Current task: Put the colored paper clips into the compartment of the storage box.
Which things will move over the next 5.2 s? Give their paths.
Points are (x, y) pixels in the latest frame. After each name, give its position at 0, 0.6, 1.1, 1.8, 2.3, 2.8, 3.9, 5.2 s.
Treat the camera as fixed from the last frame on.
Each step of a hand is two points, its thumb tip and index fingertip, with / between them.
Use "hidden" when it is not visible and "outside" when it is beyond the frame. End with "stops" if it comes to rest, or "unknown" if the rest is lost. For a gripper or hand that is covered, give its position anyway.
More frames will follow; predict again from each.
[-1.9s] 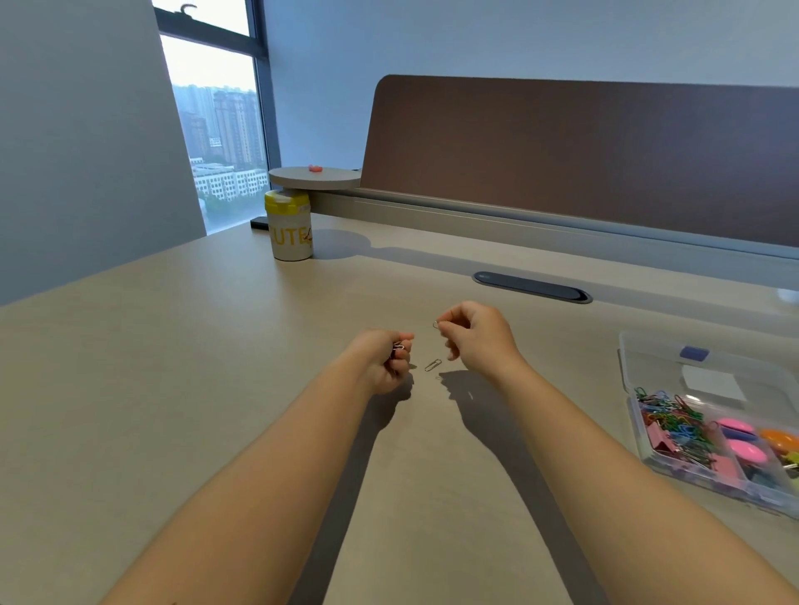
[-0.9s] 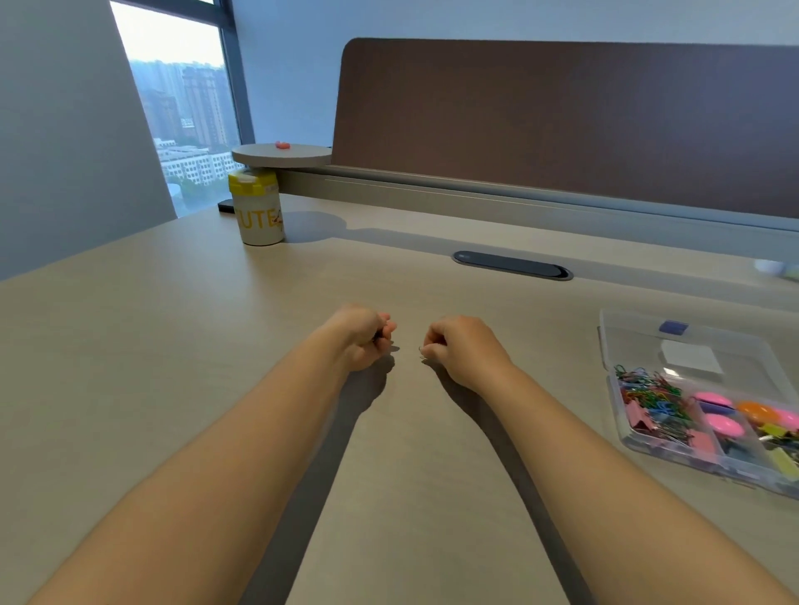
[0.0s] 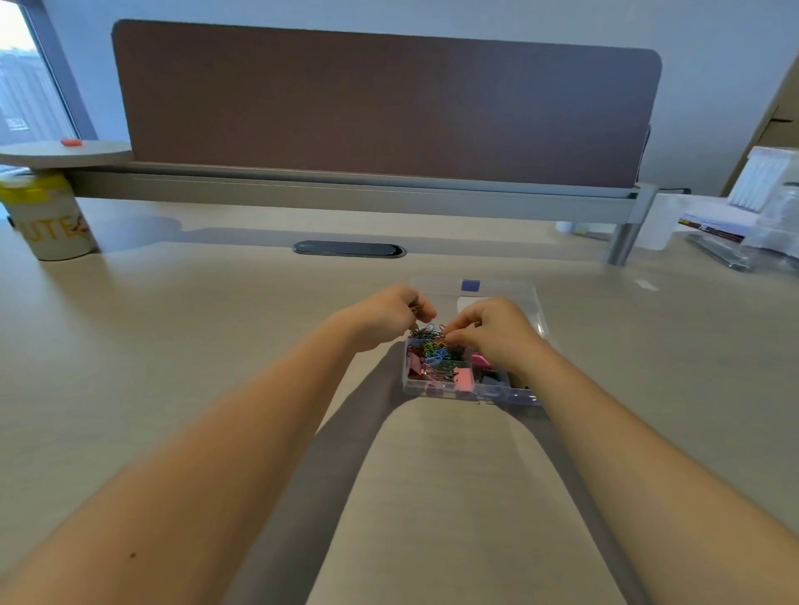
bunch of colored paper clips: (421, 327) (434, 337) stops
pink binder clip: (415, 364) (415, 364) (415, 364) (415, 364) (415, 364) (415, 364) (415, 364) (434, 315)
left hand: (404, 316)/(426, 317) (427, 318)/(442, 325) (442, 328)/(439, 325) (434, 338)/(442, 326) (428, 304)/(447, 321) (439, 307)/(449, 308) (424, 316)/(425, 309) (434, 324)/(441, 291)
right hand: (446, 329)/(442, 327) (492, 302)/(484, 303) (491, 302)/(485, 304) (498, 298)/(489, 300) (500, 298)/(491, 299) (498, 293)/(492, 297) (485, 302)/(479, 304) (452, 304)/(446, 331)

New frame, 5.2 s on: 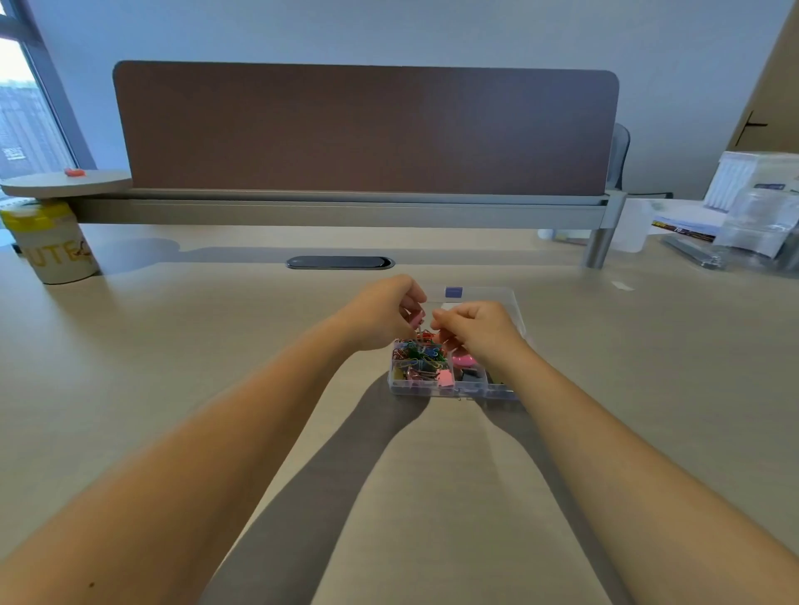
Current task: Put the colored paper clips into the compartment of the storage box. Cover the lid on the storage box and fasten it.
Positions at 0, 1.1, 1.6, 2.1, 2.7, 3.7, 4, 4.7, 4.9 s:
pink binder clip: (416, 319) (435, 364) stops
left hand: (416, 327)/(422, 297) (378, 331)/(383, 320) (390, 324)/(392, 317) (404, 309)/(389, 295) (400, 280)/(391, 273) (410, 357)/(408, 338) (412, 360)/(413, 337) (424, 364)/(409, 344) (425, 364)/(410, 344)
right hand: (432, 308)/(427, 334) (434, 348)/(429, 353) (436, 351)/(428, 347) (512, 315)/(519, 308) (509, 288)/(530, 273) (511, 357)/(514, 337) (512, 363)/(512, 346) (490, 371)/(494, 365) (461, 394)/(485, 352)

